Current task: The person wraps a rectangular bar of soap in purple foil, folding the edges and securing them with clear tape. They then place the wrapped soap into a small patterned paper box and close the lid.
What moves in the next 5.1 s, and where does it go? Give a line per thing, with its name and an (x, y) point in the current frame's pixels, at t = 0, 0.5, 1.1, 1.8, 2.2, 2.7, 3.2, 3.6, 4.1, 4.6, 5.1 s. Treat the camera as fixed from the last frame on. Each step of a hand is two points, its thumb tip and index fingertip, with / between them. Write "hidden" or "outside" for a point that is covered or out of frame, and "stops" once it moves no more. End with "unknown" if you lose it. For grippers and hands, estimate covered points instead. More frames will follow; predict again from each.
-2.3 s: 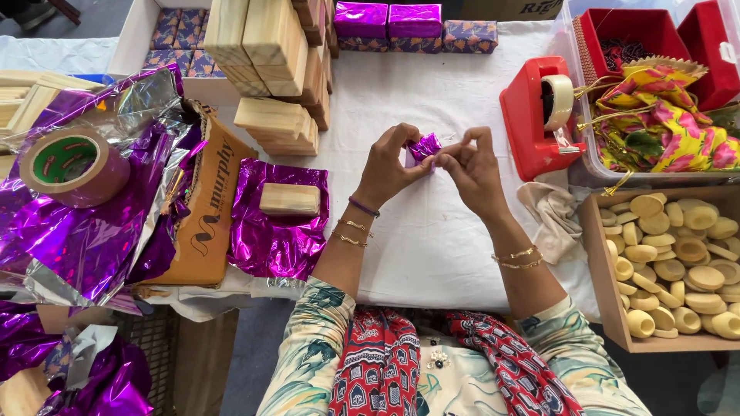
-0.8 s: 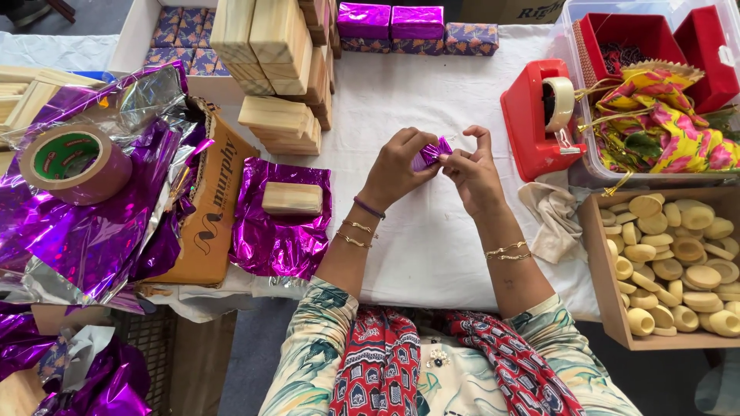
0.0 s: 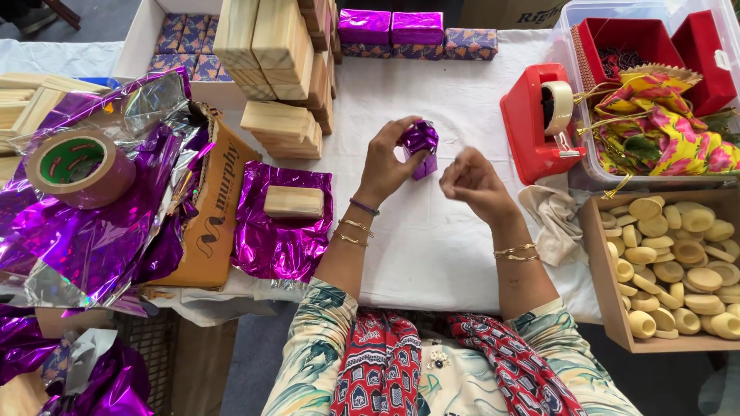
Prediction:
purple foil-wrapped soap bar: (421, 147) (426, 158) (427, 149) (431, 154) (441, 157) (439, 155) (445, 158) (445, 160) (442, 162) stops
left hand: (430, 152)/(423, 117) (426, 141)/(420, 119) (442, 163)/(407, 100) (428, 143)/(414, 113) (446, 165)/(428, 115) (449, 161)/(432, 120) (429, 146)/(422, 115) (442, 155)/(440, 126) (437, 148)/(443, 134) (441, 151)/(447, 146) (445, 165)/(445, 150)
right hand: (448, 185)/(461, 165) (422, 176)/(426, 151) (422, 173)/(430, 150) (435, 162)/(445, 142) (450, 152)/(454, 141) (447, 133)/(455, 130) (453, 151)/(454, 141) (451, 152)/(467, 141) (450, 160)/(447, 152) (450, 168)/(452, 137) (449, 164)/(447, 152)

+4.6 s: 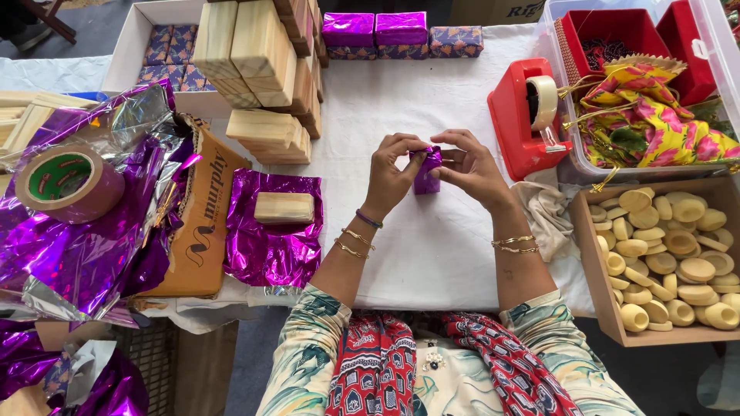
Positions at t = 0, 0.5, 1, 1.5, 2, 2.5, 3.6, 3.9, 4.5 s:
purple foil-wrapped soap bar: (427, 170) (427, 169) (425, 169) (426, 164) (429, 164) (429, 163) (410, 165) (416, 166) (418, 167)
left hand: (424, 153)/(429, 148) (428, 166)/(427, 152) (431, 168)/(430, 141) (424, 157)/(428, 145) (431, 162)/(431, 148) (437, 166)/(433, 152) (395, 136)/(390, 113) (408, 195)/(404, 130) (364, 130)/(372, 114)
right hand: (433, 169)/(434, 138) (434, 165)/(431, 153) (433, 168)/(433, 161) (434, 161)/(431, 154) (453, 151)/(473, 130) (442, 154)/(467, 145) (409, 187)/(417, 159) (427, 190)/(439, 129) (469, 140)/(461, 124)

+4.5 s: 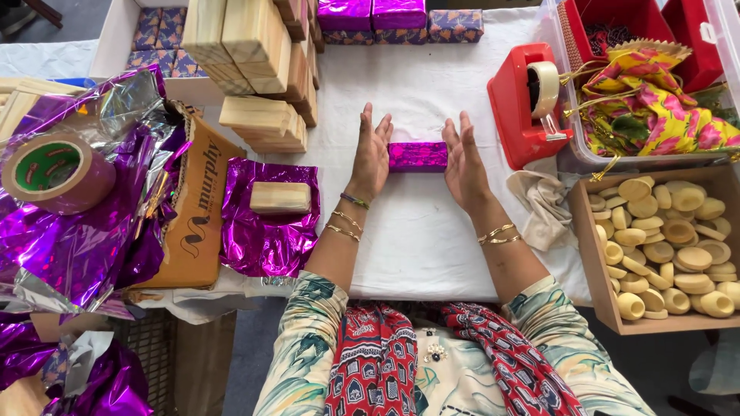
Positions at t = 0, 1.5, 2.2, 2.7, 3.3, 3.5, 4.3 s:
purple foil-wrapped soap bar: (417, 156) (417, 159) (421, 141) (414, 126) (434, 135) (433, 136) (423, 136)
left hand: (362, 118)/(371, 102) (355, 123)/(368, 97) (319, 120)/(349, 95) (405, 131)/(393, 109) (432, 150)/(426, 113) (442, 160)/(424, 113) (425, 140)/(417, 127)
right hand: (470, 128)/(462, 112) (423, 181)/(435, 121) (430, 167)/(435, 133) (438, 146)/(463, 113) (427, 150)/(452, 124) (422, 153)/(452, 120) (567, 132)/(573, 130)

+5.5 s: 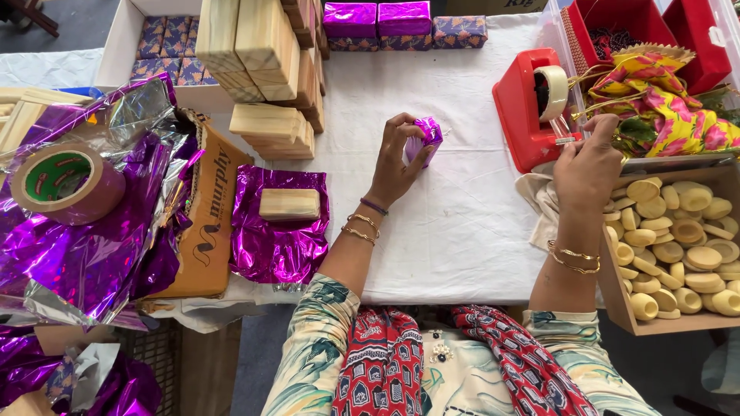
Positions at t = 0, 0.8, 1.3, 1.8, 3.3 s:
piece of clear tape: (563, 131) (442, 144) (443, 141) (435, 139) hidden
left hand: (433, 148)/(422, 134) (438, 156)/(425, 137) (440, 155)/(428, 136) (441, 157)/(430, 138) (426, 165)/(396, 106)
right hand: (569, 144)/(592, 127) (457, 139)/(461, 112) (449, 148)/(448, 144) (437, 142)/(439, 137) (446, 137)/(459, 122)

